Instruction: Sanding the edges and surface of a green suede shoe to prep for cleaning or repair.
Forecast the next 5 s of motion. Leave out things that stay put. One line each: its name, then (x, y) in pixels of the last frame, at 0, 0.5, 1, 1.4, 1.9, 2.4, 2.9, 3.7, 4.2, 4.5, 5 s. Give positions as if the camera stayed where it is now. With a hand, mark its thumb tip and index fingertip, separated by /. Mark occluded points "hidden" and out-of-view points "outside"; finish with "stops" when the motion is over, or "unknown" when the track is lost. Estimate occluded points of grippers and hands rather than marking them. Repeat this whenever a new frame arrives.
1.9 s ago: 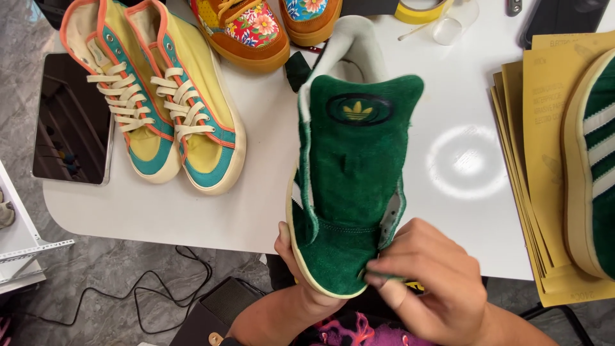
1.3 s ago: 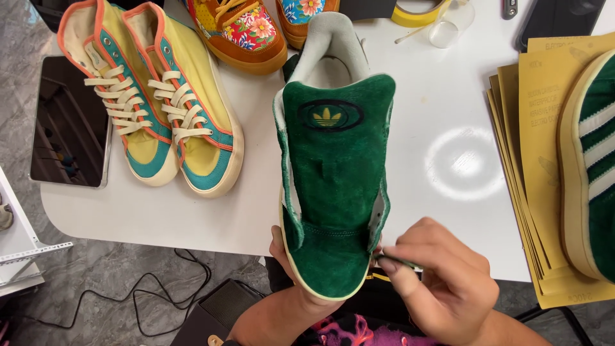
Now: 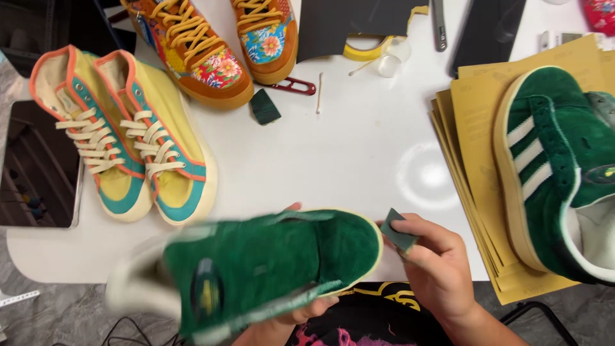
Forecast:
green suede sneaker with white stripes: (255, 271) (359, 288) (333, 294) (337, 292) stops
small dark piece of sandpaper: (398, 230) (400, 177) (413, 222) (382, 250) (385, 248) (387, 254) (392, 246) (401, 248) (399, 244) (392, 251) (390, 247)
left hand: (321, 298)/(318, 237) (315, 273)/(299, 228) (319, 254)/(351, 200) (323, 268)/(355, 215) (326, 271)/(359, 218) stops
right hand: (408, 245)/(395, 225) (398, 219)/(399, 166) (416, 231)/(421, 210) (382, 261)/(376, 247) (373, 274)/(364, 263) (384, 275)/(372, 257) (395, 269)/(381, 253) (409, 262)/(397, 248) (401, 271)/(381, 254) (397, 280)/(373, 264) (401, 283)/(374, 261)

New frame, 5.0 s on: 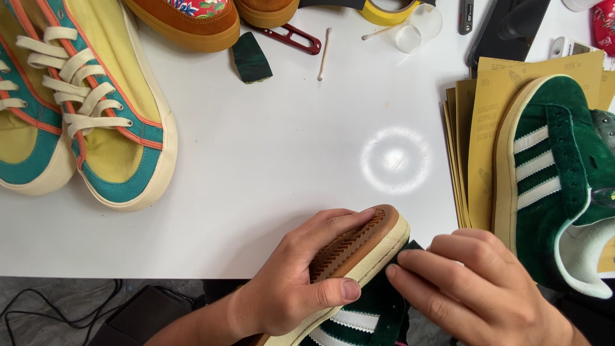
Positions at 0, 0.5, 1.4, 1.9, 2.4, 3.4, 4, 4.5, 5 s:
green suede sneaker with white stripes: (356, 304) (354, 303) (351, 305) (352, 303) (372, 294) (375, 291) (377, 304) (374, 319) (371, 321)
small dark piece of sandpaper: (411, 252) (411, 259) (411, 268) (409, 286) (415, 238) (423, 228) (422, 262) (422, 281) (425, 282)
left hand: (352, 289)/(373, 215) (349, 289)/(374, 215) (350, 286)/(361, 213) (348, 282)/(358, 212) (360, 264)/(354, 180) (365, 275)/(360, 182) (369, 298)/(360, 189) (363, 310)/(360, 195) (362, 313)/(361, 198)
right hand: (418, 291)/(395, 268) (418, 297)/(397, 272) (400, 284)/(406, 264) (403, 277)/(409, 263) (412, 240)/(419, 222) (403, 252)/(406, 227) (419, 283)/(402, 269) (423, 289)/(403, 291) (424, 294)/(409, 294)

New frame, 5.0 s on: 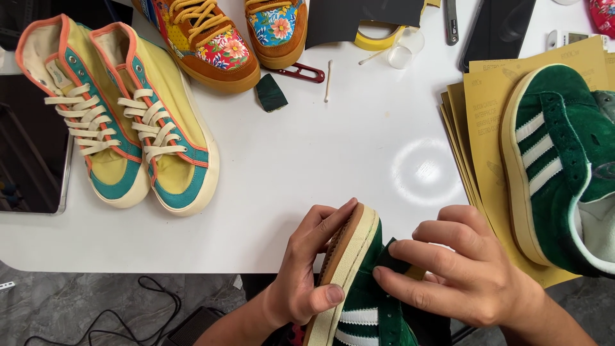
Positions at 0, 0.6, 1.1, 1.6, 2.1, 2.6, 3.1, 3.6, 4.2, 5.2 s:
green suede sneaker with white stripes: (356, 300) (354, 304) (350, 303) (351, 298) (352, 298) (351, 298) (349, 290) (345, 293) (337, 295) (332, 294)
small dark piece of sandpaper: (393, 259) (381, 255) (394, 249) (385, 247) (383, 245) (379, 245) (370, 245) (380, 236) (376, 239) (354, 250)
left hand: (338, 286)/(350, 200) (333, 288)/(349, 202) (333, 285)/(347, 200) (333, 285)/(343, 199) (334, 284)/(345, 198) (331, 281)/(344, 201) (311, 280)/(336, 202) (299, 280)/(322, 202) (292, 275)/(318, 203) (272, 267)/(324, 207)
right hand: (396, 272)/(376, 269) (392, 279)/(373, 257) (393, 268)/(369, 264) (397, 267)/(373, 272) (389, 266)/(369, 269) (382, 269)/(367, 262) (370, 277)/(361, 260) (376, 259)/(375, 240) (368, 272)/(362, 244) (354, 283)/(345, 258)

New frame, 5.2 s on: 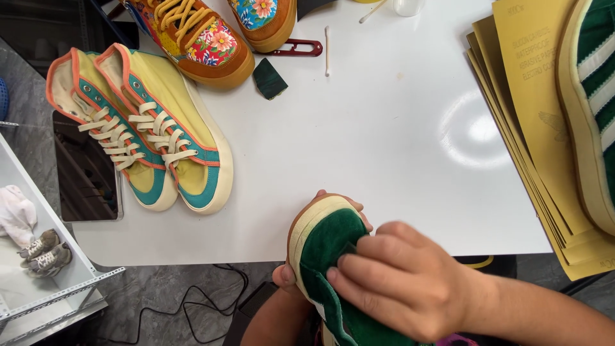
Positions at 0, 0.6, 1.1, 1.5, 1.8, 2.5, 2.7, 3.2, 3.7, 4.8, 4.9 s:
green suede sneaker with white stripes: (341, 293) (363, 283) (358, 242) (350, 221) (334, 214) (342, 183) (336, 185) (332, 198) (298, 198) (307, 197) (308, 196)
small dark piece of sandpaper: (348, 254) (351, 228) (455, 196) (418, 283) (396, 333) outside (406, 330) (481, 219) (356, 131) (363, 142) (354, 161)
left hand: (278, 267)/(335, 203) (299, 247)/(334, 179) (276, 199)/(307, 197) (275, 193)/(296, 185) (261, 168)/(286, 147) (254, 130)/(279, 115) (251, 130)/(276, 115) (267, 117)/(308, 88) (277, 159)/(332, 99) (271, 174)/(344, 111) (274, 176)/(344, 112)
right hand: (350, 288)/(334, 264) (359, 253)/(346, 232) (441, 205)/(446, 196) (393, 300)/(389, 298) (399, 333)/(389, 320) outside (420, 341)/(406, 335) (476, 214)/(482, 204) (360, 141)/(343, 130) (360, 165)/(346, 143) (352, 182)/(339, 157)

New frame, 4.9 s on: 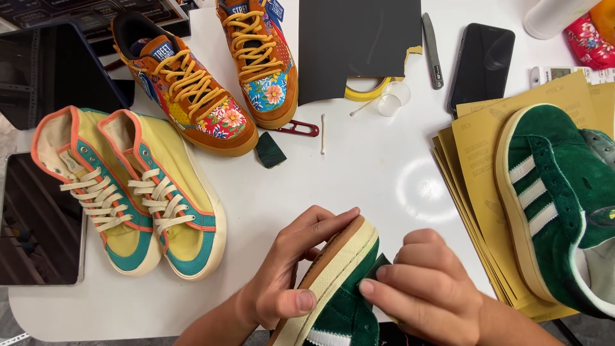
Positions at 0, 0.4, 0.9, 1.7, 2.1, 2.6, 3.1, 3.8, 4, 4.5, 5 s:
green suede sneaker with white stripes: (338, 308) (345, 312) (344, 318) (344, 314) (351, 310) (356, 304) (351, 304) (355, 311) (351, 312) (340, 299) (341, 295)
small dark piece of sandpaper: (379, 269) (385, 269) (391, 270) (393, 252) (402, 290) (404, 266) (385, 290) (395, 278) (396, 282) (373, 263) (374, 259)
left hand: (317, 298)/(355, 210) (328, 307)/(359, 215) (327, 313)/(358, 219) (331, 307)/(359, 219) (328, 309)/(361, 218) (319, 310)/(363, 224) (317, 300)/(364, 221) (319, 305)/(367, 223) (313, 299)/(364, 223) (292, 239)/(352, 200) (293, 240)/(349, 202)
right hand: (374, 286)/(369, 269) (379, 292)/(368, 281) (385, 294)/(371, 285) (391, 266)/(388, 254) (394, 285)/(384, 266) (400, 283)/(393, 261) (376, 298)/(374, 288) (385, 294)/(385, 275) (386, 295)/(388, 277) (372, 278)/(368, 248) (373, 281)/(366, 245)

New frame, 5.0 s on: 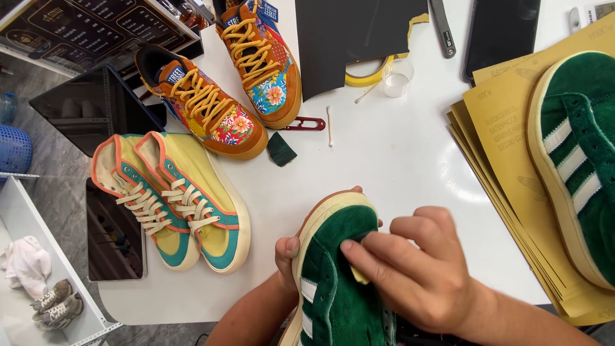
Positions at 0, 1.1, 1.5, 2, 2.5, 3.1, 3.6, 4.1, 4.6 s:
green suede sneaker with white stripes: (341, 288) (340, 290) (340, 292) (347, 298) (344, 304) (335, 296) stops
small dark piece of sandpaper: (359, 258) (362, 271) (350, 284) (365, 248) (364, 274) (386, 257) (366, 254) (369, 255) (369, 261)
left hand: (288, 239)/(355, 195) (287, 239)/(355, 196) (290, 241)/(358, 196) (296, 248)/(362, 203) (311, 267)/(379, 211) (317, 248)/(354, 198) (325, 255)/(344, 188) stops
right hand: (362, 278)/(348, 245) (365, 280)/(349, 254) (356, 277)/(343, 258) (378, 266)/(359, 239) (367, 287)/(348, 262) (391, 256)/(376, 240) (372, 264)/(355, 245) (380, 267)/(356, 246) (381, 272)/(355, 252)

